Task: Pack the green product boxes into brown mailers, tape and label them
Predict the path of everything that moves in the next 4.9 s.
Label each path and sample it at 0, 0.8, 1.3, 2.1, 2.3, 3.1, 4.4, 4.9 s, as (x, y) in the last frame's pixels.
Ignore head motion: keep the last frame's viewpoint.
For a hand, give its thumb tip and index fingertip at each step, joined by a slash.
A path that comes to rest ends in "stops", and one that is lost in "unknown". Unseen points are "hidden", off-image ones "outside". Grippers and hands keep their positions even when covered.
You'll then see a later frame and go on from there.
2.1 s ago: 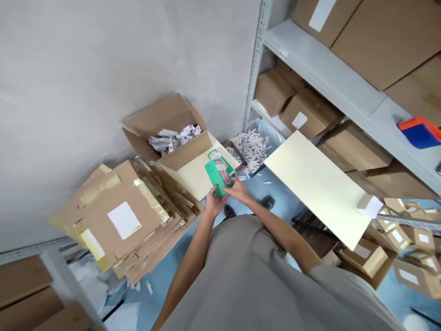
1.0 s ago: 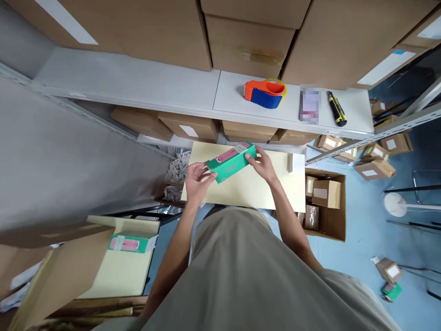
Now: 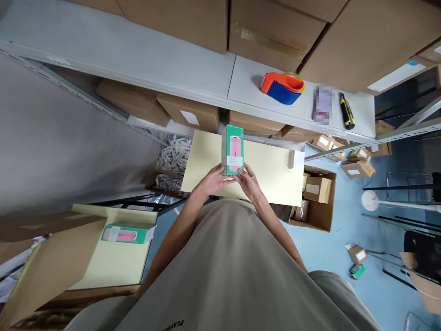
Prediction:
green product box with pink picture: (234, 150) (233, 148) (236, 147) (236, 148) (232, 148) (233, 151) (233, 152) (231, 159)
left hand: (227, 165)/(231, 164) (236, 171)/(223, 157) (231, 169)/(227, 163) (231, 171)/(224, 167) (232, 172)/(224, 167) (233, 172)/(220, 170) (230, 170)/(221, 166) (216, 166)/(216, 169)
right hand: (238, 169)/(239, 163) (225, 156)/(241, 144) (237, 152)/(241, 142) (237, 152)/(242, 143) (234, 154)/(238, 147) (232, 155)/(241, 142) (229, 150)/(249, 133) (233, 159)/(239, 143)

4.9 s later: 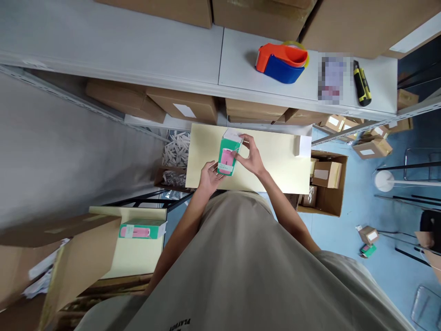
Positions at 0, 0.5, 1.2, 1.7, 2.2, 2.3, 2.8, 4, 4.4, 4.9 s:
green product box with pink picture: (229, 153) (227, 166) (224, 154) (221, 162) (201, 149) (198, 145) stops
left hand: (215, 161)/(216, 163) (213, 155)/(216, 157) (220, 146)/(211, 139) (211, 152)/(205, 147) (194, 165)/(188, 161) (194, 162)/(188, 158) (179, 184)/(172, 183) outside outside outside
right hand: (232, 153)/(237, 134) (232, 177)/(228, 166) (239, 150)/(233, 162) (235, 157)/(230, 169) (201, 142)/(208, 135) (197, 138)/(205, 129) (199, 165)/(202, 160) outside/(133, 324) outside outside/(84, 315)

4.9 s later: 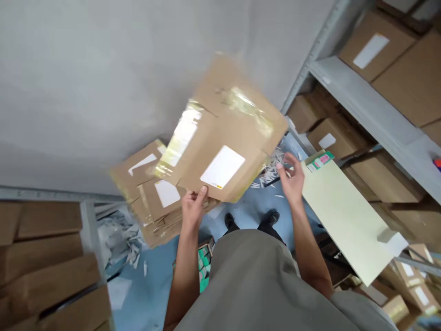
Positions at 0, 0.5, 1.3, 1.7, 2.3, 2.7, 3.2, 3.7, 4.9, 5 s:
brown cardboard mailer box: (220, 136) (386, 189) (402, 198) (395, 200) (394, 199) (389, 198) (363, 200) (363, 198) (418, 183) (418, 183)
orange and blue tape dispenser: (438, 165) (438, 165) (438, 165) (438, 165) (438, 165) (438, 165) (438, 165) (438, 165) outside (433, 183)
left hand: (205, 186)/(203, 186) (333, 177)/(325, 173) (361, 174)/(356, 174) (357, 193)/(352, 185) (352, 191)/(353, 174) (354, 187)/(355, 182) (346, 185)/(336, 184) (346, 184)/(334, 181) (399, 176)/(402, 171) (397, 179)/(394, 176)
right hand: (277, 165)/(283, 154) (386, 217)/(385, 216) (394, 223)/(376, 216) (387, 216)/(375, 213) (387, 220)/(387, 217) (386, 218)/(378, 215) unknown

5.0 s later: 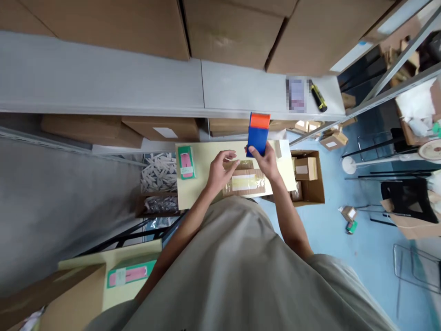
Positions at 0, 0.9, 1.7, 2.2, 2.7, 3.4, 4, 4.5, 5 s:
brown cardboard mailer box: (245, 181) (245, 181) (245, 181) (245, 181) (245, 181) (256, 170) (250, 173) (247, 177) (262, 175)
orange and blue tape dispenser: (258, 134) (248, 187) (256, 190) (251, 181) (250, 177) (287, 174) (274, 169) (272, 167) (266, 106)
left hand: (238, 160)/(235, 154) (238, 177)/(236, 177) (223, 187)/(220, 189) (218, 180)/(215, 182) (221, 178)/(217, 180) (222, 178)/(218, 179) (223, 177)/(217, 178) (233, 177)/(222, 173) (272, 131)/(268, 121)
right hand: (250, 145)/(251, 141) (251, 201)/(248, 193) (258, 196)/(264, 193) (250, 185)/(259, 183) (249, 182)/(258, 181) (284, 180)/(293, 181) (269, 172)/(273, 172) (270, 172)/(272, 170) (260, 124)/(262, 115)

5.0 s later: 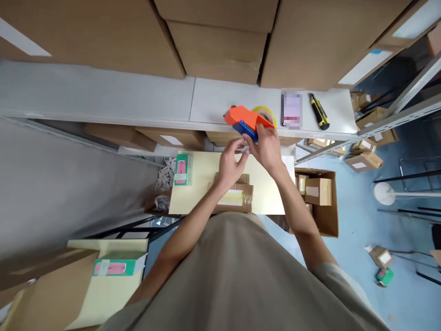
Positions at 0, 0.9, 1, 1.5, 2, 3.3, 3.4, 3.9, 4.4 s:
brown cardboard mailer box: (233, 196) (230, 190) (230, 191) (229, 189) (231, 181) (235, 188) (235, 189) (197, 230) outside
orange and blue tape dispenser: (249, 121) (240, 104) stops
left hand: (249, 148)/(248, 138) (219, 196)/(212, 191) (222, 195)/(213, 191) (211, 197)/(210, 191) (209, 196)/(212, 193) (210, 194)/(203, 183) (207, 195)/(202, 185) (172, 243)/(168, 233) outside
right hand: (239, 140)/(248, 130) (238, 197)/(249, 195) (238, 194)/(248, 195) (249, 197)/(250, 196) (255, 197)/(251, 192) (251, 193)/(257, 182) (253, 193)/(256, 183) (227, 212)/(226, 206) (95, 322)/(111, 302)

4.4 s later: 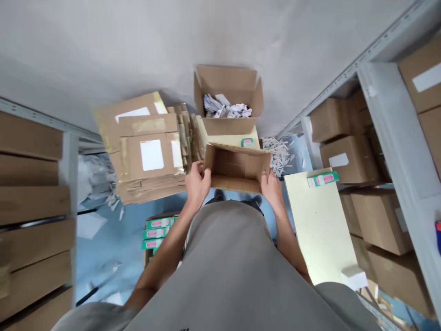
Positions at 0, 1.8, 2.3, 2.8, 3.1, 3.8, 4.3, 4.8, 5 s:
brown cardboard mailer box: (236, 169) (224, 142) (224, 143) (224, 142) (223, 141) (222, 143) (220, 143) (228, 149) (257, 167)
crumpled white paper strip: hidden hidden (225, 132) (228, 144) (228, 144) (232, 146) (235, 148) (250, 161) (272, 180)
crumpled white paper strip: hidden hidden hidden (220, 110) (215, 109) (214, 142) (219, 144) (226, 151) (251, 162)
left hand: (206, 169)/(204, 162) (200, 134)/(205, 124) (199, 134)/(206, 123) (200, 134)/(206, 124) (199, 134)/(206, 123) (201, 148)/(195, 132) (199, 149)/(194, 144) (199, 154)/(195, 146) (229, 164)/(226, 156)

